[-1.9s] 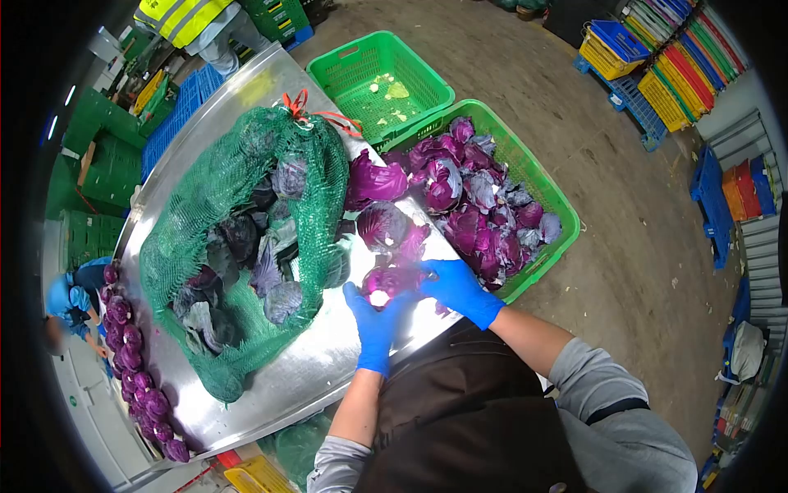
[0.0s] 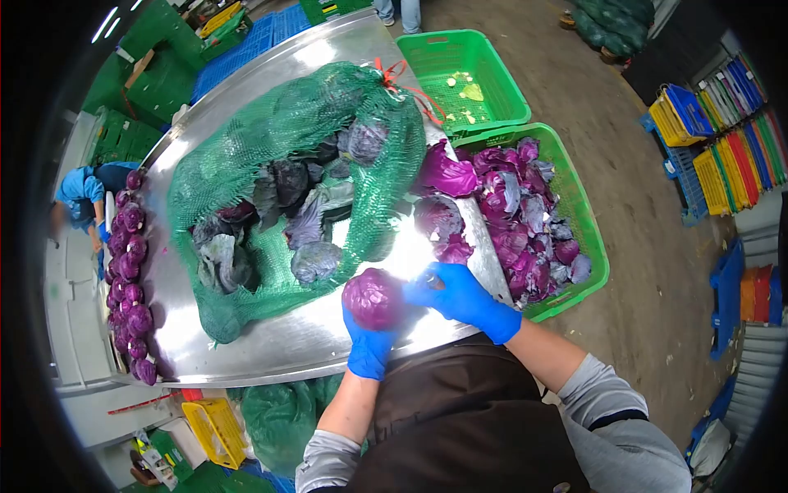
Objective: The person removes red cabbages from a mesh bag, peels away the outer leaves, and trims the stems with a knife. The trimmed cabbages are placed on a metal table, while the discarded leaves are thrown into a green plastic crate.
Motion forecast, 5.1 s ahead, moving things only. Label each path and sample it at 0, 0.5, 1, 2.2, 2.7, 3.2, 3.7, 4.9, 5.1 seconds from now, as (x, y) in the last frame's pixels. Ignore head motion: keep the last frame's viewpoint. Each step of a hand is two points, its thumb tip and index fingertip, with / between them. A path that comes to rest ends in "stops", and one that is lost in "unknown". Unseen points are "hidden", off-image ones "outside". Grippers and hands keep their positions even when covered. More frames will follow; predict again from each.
red cabbage: (373, 298) (202, 354) (145, 323) stops
red cabbage: (366, 141) (366, 141) (366, 141) (344, 205) (352, 250) (408, 277) (437, 258) (446, 251) (445, 259)
knife with a wooden handle: (431, 282) (497, 206) (476, 221) hidden (339, 212) (459, 275) (472, 269) hidden hidden
left hand: (393, 299)/(386, 276) (194, 366)/(193, 349) (293, 177)/(299, 165) (369, 239)/(355, 208) (331, 271)/(332, 261) (396, 304)/(357, 261) (448, 282)/(420, 223) (452, 261)/(414, 228) (465, 268)/(434, 230)
right hand: (415, 297)/(414, 284) (475, 223)/(476, 212) (466, 235)/(462, 233) (443, 228)/(442, 224) (345, 251)/(345, 208) (428, 303)/(446, 268) (469, 278)/(470, 266) (482, 260)/(478, 225) (476, 268)/(465, 234)

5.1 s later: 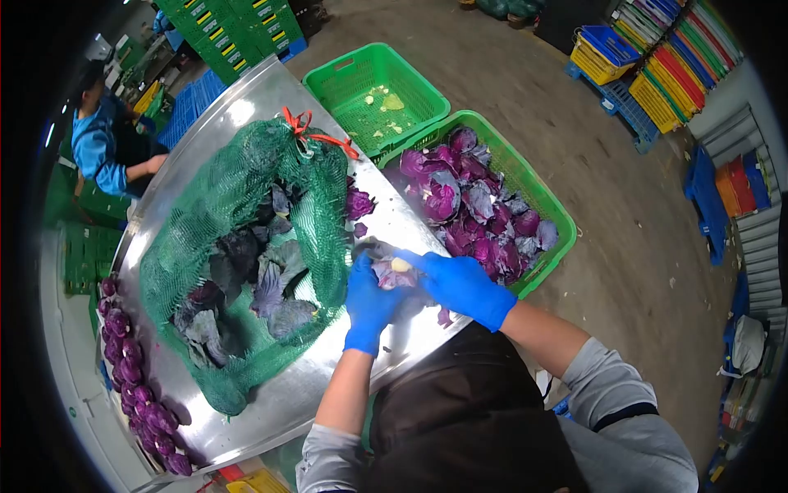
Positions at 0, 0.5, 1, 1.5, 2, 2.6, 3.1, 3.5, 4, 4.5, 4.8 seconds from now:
red cabbage: (394, 279) (388, 301) (393, 293) (403, 286) (397, 294) (400, 284) (391, 271) (406, 292) (385, 293) (393, 294) (373, 290)
knife with a wooden handle: hidden hidden (442, 232) (420, 247) (420, 253) (421, 261) (392, 265) (407, 235) (413, 271) (406, 267) (410, 231)
left hand: (414, 281)/(376, 255) (397, 316)/(358, 279) (410, 310)/(359, 269) (422, 300)/(375, 271) (413, 310)/(362, 276) (419, 301)/(364, 264) (414, 288)/(383, 251) (419, 321)/(375, 264) (402, 320)/(358, 276) (411, 319)/(362, 276) (370, 307)/(354, 276)
right hand: (424, 277)/(404, 250) (440, 226)/(440, 195) (437, 244)/(440, 218) (413, 261)/(412, 250) (410, 276)/(405, 245) (415, 275)/(418, 245) (408, 276)/(402, 241) (409, 247)/(413, 235) (419, 286)/(417, 264) (408, 284)/(397, 268) (412, 261)/(409, 256)

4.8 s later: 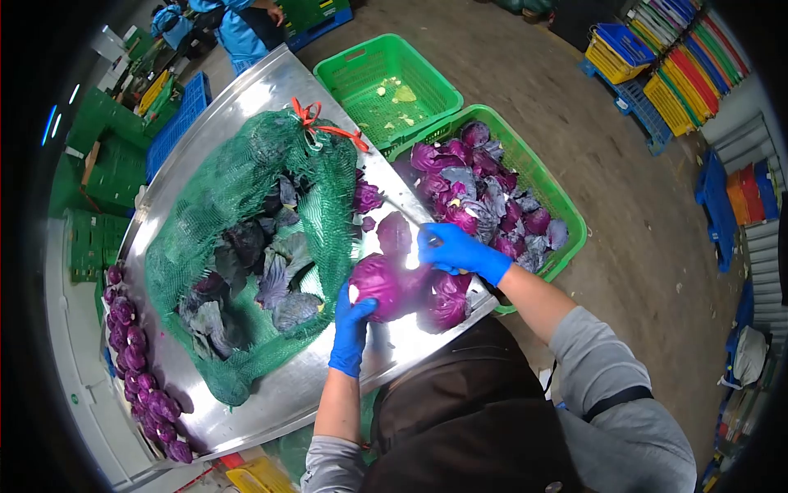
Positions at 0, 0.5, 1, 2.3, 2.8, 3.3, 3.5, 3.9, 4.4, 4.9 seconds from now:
red cabbage: (379, 287) (409, 287) (401, 287) (363, 298) (326, 336) (214, 412) (189, 404) (200, 443) stops
red cabbage: (213, 327) (213, 327) (213, 327) (213, 327) (213, 327) (213, 327) (213, 327) (215, 328) (263, 328) (304, 306)
knife with a wooden handle: (419, 228) (423, 257) (406, 256) (422, 210) (396, 311) (433, 218) (421, 253) (422, 251) (420, 247) (314, 284)
left hand: (375, 304)/(361, 271) (416, 318)/(383, 258) (423, 310)/(373, 265) (364, 310)/(372, 272) (300, 341)/(312, 318) (198, 432)/(200, 411) (177, 420)/(178, 396) (205, 323)/(200, 330) (259, 331)/(236, 315) (288, 314)/(271, 294)
right hand: (420, 259)/(418, 253) (419, 274)/(414, 254) (421, 276)/(421, 263) (423, 249)/(420, 228) (397, 316)/(392, 317) (424, 226)/(422, 228) (413, 247)/(411, 249) (416, 252)/(411, 254) (412, 257)/(408, 259) (305, 307)/(306, 264)

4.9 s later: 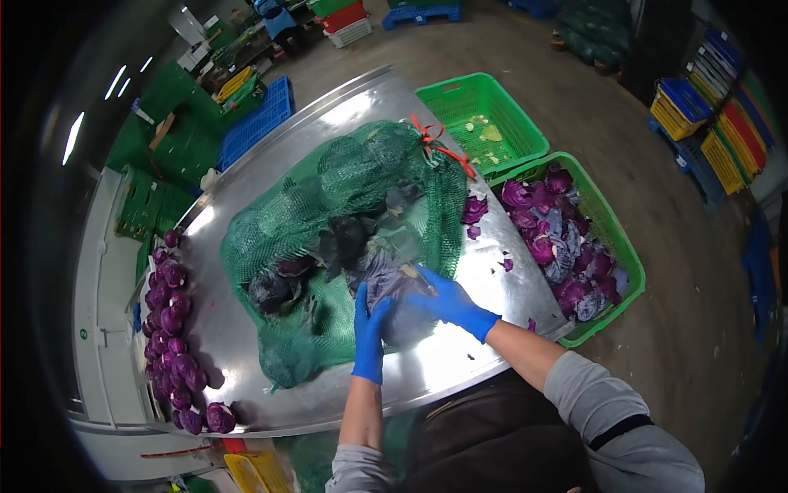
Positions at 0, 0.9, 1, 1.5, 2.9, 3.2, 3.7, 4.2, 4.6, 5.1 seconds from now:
red cabbage: (400, 303) (498, 277) (493, 276) (488, 269) (489, 305) (502, 292) (527, 277) (516, 287) stops
knife with a wooden handle: (422, 281) (549, 291) (538, 293) (524, 282) (557, 263) (548, 260) (531, 256) (540, 265) (531, 267) (520, 270)
large grey outer cabbage leaves: hidden hidden hidden hidden (531, 274) (539, 245) (611, 264) stops
left hand: (388, 306)/(368, 286) (504, 275)/(468, 257) (499, 270)/(463, 259) (492, 256)/(459, 249) (497, 312)/(459, 289) (507, 309)/(470, 277) (555, 288)/(508, 252) (520, 302)/(487, 255) (543, 301)/(499, 258) (540, 304)/(495, 262)
right hand: (410, 301)/(416, 262) (546, 292)/(547, 282) (536, 303)/(536, 297) (525, 289)/(522, 293) (560, 277)/(553, 260) (573, 259)/(571, 249) (541, 274)/(546, 243) (539, 270)/(537, 247) (534, 267)/(537, 254) (528, 286)/(529, 260)

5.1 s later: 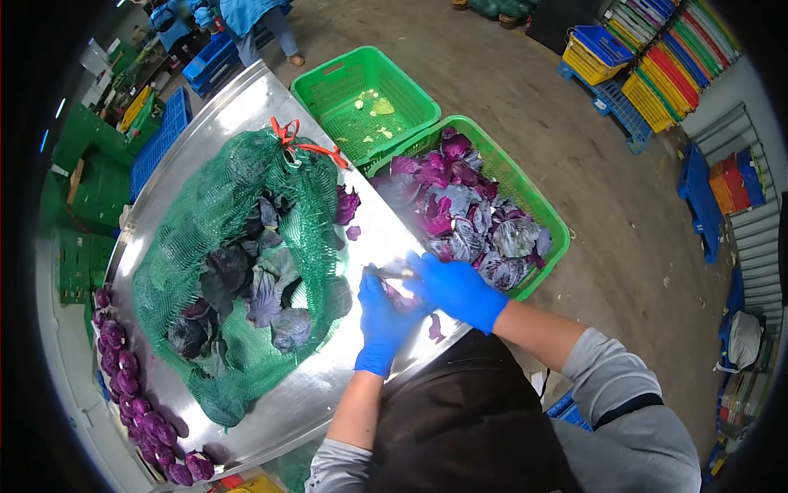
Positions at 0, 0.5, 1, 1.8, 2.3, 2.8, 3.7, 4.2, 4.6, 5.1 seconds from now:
red cabbage: (401, 293) (405, 301) (408, 289) (409, 288) (419, 294) (409, 303) (388, 297) (405, 308) (385, 307) (382, 306)
knife with a wooden handle: (400, 274) hidden hidden (407, 274) (430, 245) (419, 268) (394, 273) (411, 272) (422, 272) (434, 271)
left hand: (430, 307)/(372, 269) (418, 330)/(374, 277) (433, 308)/(374, 270) (435, 305)/(390, 263) (446, 315)/(390, 275) (431, 325)/(378, 281) (410, 313)/(359, 277) (422, 329)/(370, 284) (406, 324)/(356, 290) (406, 322)/(352, 291)
right hand: (412, 291)/(411, 259) (437, 244)/(450, 212) (451, 266)/(461, 236) (422, 293)/(421, 254) (424, 265)/(423, 261) (416, 282)/(410, 263) (406, 301)/(411, 259) (402, 249)/(405, 251) (398, 289)/(407, 245) (428, 292)/(424, 271)

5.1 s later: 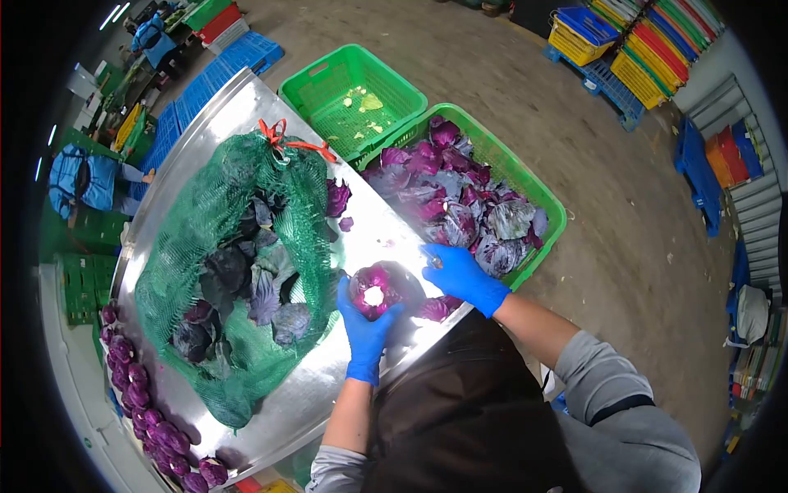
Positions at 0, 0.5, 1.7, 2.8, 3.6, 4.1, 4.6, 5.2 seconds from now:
red cabbage: (377, 292) (382, 292) (366, 303) (356, 287) (379, 283) (364, 279) (367, 278) (346, 291)
knife with a wooden handle: (427, 255) (388, 260) hidden (372, 268) (388, 286) (374, 279) (359, 270) (422, 210)
left hand: (401, 307)/(347, 280) (404, 309)/(350, 280) (388, 324)/(338, 289) (336, 302)/(347, 280) (381, 297)/(356, 262) (382, 293)/(344, 257) (389, 301)/(351, 253) (309, 302)/(329, 280)
right hand: (422, 276)/(418, 256) (417, 282)/(416, 269) (386, 282)/(396, 231) (383, 300)/(376, 262) (413, 303)/(410, 288) (399, 286)/(373, 261) (396, 286)/(369, 262) (424, 242)/(412, 209)

